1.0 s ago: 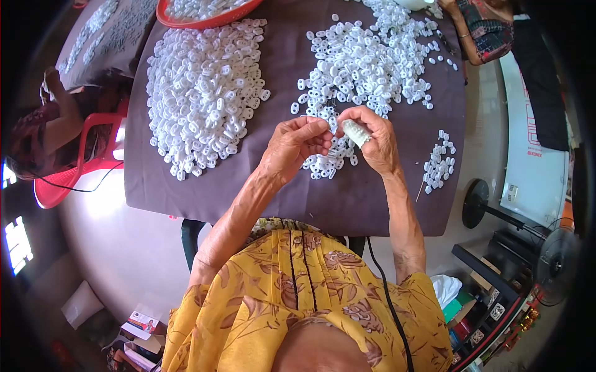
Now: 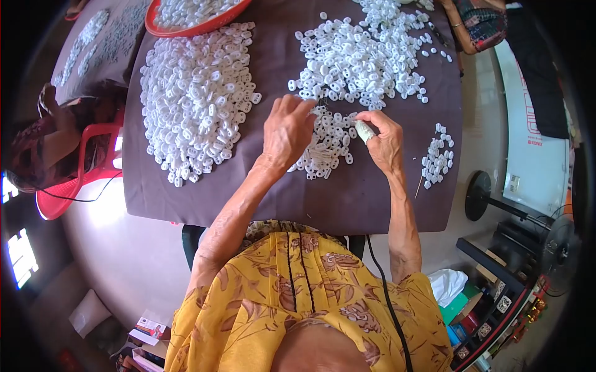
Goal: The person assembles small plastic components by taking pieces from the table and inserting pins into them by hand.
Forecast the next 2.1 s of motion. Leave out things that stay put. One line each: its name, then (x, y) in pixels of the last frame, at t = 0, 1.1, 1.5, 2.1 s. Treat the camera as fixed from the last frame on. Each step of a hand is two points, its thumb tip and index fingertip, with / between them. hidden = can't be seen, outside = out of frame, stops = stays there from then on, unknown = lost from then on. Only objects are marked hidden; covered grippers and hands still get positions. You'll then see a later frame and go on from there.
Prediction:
small white oval plastic piece: hidden (346, 110) (330, 100) (320, 103)
left hand: (311, 115)/(313, 103) (339, 113)/(334, 114) (321, 99)/(322, 96) (311, 100)/(319, 93)
right hand: (362, 126)/(359, 119) (361, 116)/(358, 109) (350, 109)/(344, 98) (345, 104)/(337, 94)

